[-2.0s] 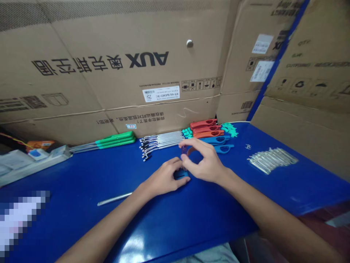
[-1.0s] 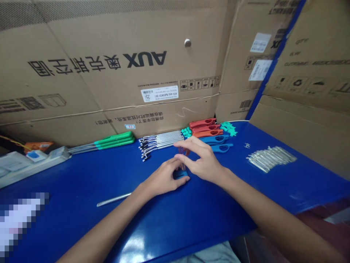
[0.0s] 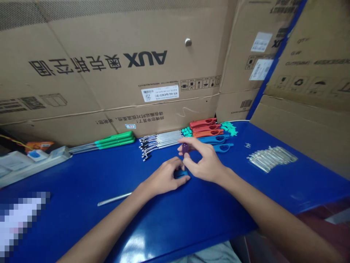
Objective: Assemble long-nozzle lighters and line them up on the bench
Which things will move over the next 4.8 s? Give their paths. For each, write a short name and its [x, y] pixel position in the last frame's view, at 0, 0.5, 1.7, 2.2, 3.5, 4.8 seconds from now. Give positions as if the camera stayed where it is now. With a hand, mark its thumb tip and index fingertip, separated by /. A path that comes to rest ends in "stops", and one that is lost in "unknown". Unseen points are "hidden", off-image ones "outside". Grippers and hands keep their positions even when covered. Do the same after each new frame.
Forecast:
purple-handled screwdriver: [185, 149] [184, 152] [182, 150] [185, 150] [196, 141] [260, 136]
blue lighter cover shell: [182, 173] [182, 173] [182, 173] [182, 173] hidden [163, 183]
left hand: [187, 177]/[186, 171] [187, 177]/[185, 172] [188, 177]/[186, 170] [188, 177]/[185, 170] [185, 175]/[183, 178] [153, 178]/[154, 177]
right hand: [185, 155]/[176, 140] [183, 157]/[174, 147] [181, 154]/[174, 143] [184, 153]/[174, 143] [195, 143]/[186, 134] [254, 141]/[253, 144]

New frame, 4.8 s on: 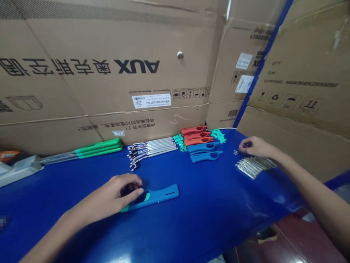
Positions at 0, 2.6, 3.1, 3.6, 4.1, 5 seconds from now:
purple-handled screwdriver: [247, 145] hidden hidden [253, 209] [171, 187] [167, 207]
blue lighter cover shell: [153, 197] hidden hidden [237, 204] [162, 194] [161, 194]
blue lighter base shell: hidden hidden hidden [236, 206] [163, 198] [157, 200]
long metal nozzle with white wires: hidden hidden hidden [194, 187] [98, 208] [140, 202]
small green plastic switch: [125, 209] [132, 189] hidden hidden hidden hidden
left hand: [142, 191]/[143, 190] [137, 191]/[139, 191] [185, 155]/[184, 156] [174, 152]/[176, 155] [144, 196]/[151, 195] [146, 201]/[148, 201]

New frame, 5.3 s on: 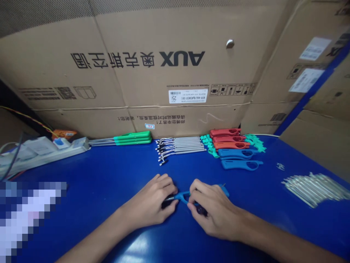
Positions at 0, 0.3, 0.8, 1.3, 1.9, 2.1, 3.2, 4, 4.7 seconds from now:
purple-handled screwdriver: [201, 210] [201, 211] [205, 204] [214, 184] [207, 202] [207, 204] hidden outside [216, 185]
blue lighter cover shell: [191, 196] [191, 197] [194, 188] [216, 176] [220, 178] stops
blue lighter base shell: [186, 201] [186, 202] [190, 201] [195, 198] [189, 205] [189, 206] [185, 200] [185, 199] [181, 201]
long metal nozzle with white wires: [170, 198] [169, 197] [167, 199] [157, 196] [132, 198] [132, 198] [130, 199] [129, 200] [153, 200]
green plastic trigger: hidden hidden [187, 194] [182, 196] hidden hidden hidden hidden [170, 201]
short silver gas cylinder: hidden hidden hidden [202, 193] [193, 198] [194, 199] hidden [334, 181] hidden
left hand: [175, 200]/[176, 201] [175, 200]/[176, 199] [174, 202]/[174, 200] [163, 198]/[164, 198] [179, 199]/[183, 201] [178, 199]/[181, 203] [180, 197]/[183, 198] [180, 199]/[183, 198] [153, 202]/[159, 198]
right hand: [192, 204]/[193, 210] [193, 205]/[193, 210] [195, 196]/[193, 201] [203, 183]/[199, 181] [196, 201]/[192, 200] [196, 203]/[193, 202] unknown

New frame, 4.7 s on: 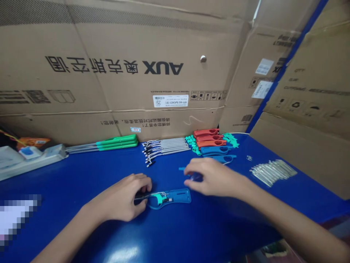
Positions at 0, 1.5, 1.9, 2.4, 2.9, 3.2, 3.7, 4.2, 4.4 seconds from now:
purple-handled screwdriver: [197, 177] [179, 199] [186, 186] [245, 139] [241, 140] [239, 141] [241, 130] [190, 188] [187, 190]
long metal nozzle with white wires: [141, 197] [98, 203] [109, 201] [152, 194] [152, 194] [152, 194] [139, 195] [152, 189] [153, 188]
green plastic trigger: [158, 197] [152, 196] [168, 180] [237, 142] hidden hidden hidden hidden hidden
left hand: [142, 201]/[147, 196] [154, 200]/[155, 198] [158, 191]/[159, 182] [150, 182]/[144, 187] [145, 184]/[139, 189] [141, 186]/[138, 190] [133, 197]/[134, 196] [152, 192]/[152, 195] [153, 189]/[153, 193]
right hand: [189, 181]/[187, 178] [170, 204]/[172, 201] [182, 181]/[178, 182] [240, 142]/[239, 142] unknown

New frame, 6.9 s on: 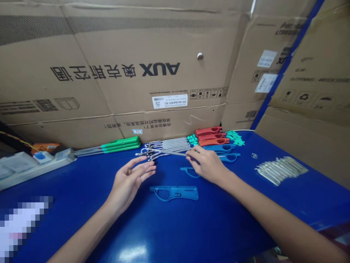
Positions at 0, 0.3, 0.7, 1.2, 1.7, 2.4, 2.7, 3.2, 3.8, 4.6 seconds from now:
purple-handled screwdriver: hidden hidden hidden hidden hidden [192, 158] [198, 164] [197, 168] [198, 168] hidden
long metal nozzle with white wires: [170, 153] [171, 154] [171, 161] [169, 157] [167, 154] [172, 154] stops
left hand: [150, 164]/[147, 157] [149, 168]/[145, 161] [148, 171]/[149, 172] [147, 171]/[151, 170] [148, 167]/[151, 168] [149, 167]/[149, 167] [149, 164]/[148, 161] [148, 160]/[147, 156] [149, 159]/[149, 158] [168, 160]/[166, 154]
right hand: [189, 158]/[186, 158] [192, 155]/[188, 154] [190, 159]/[187, 159] [186, 155]/[185, 155] [181, 152]/[182, 152] [187, 161]/[186, 160] [193, 167]/[191, 166] [192, 171]/[191, 171] [193, 171]/[192, 171] [184, 152]/[184, 153]

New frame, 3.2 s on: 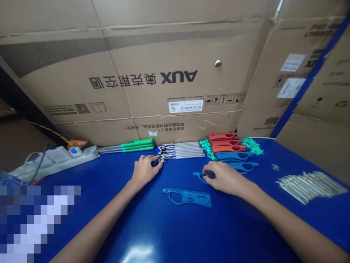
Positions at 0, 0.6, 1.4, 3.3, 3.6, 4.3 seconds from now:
purple-handled screwdriver: [211, 174] [211, 174] hidden hidden hidden [208, 126]
left hand: [161, 162]/[160, 157] [163, 160]/[162, 160] [181, 163]/[179, 157] [200, 159]/[191, 146] [200, 157]/[192, 145] [198, 156]/[193, 146]
right hand: [205, 177]/[203, 177] [207, 177]/[205, 176] [197, 157]/[197, 158] unknown

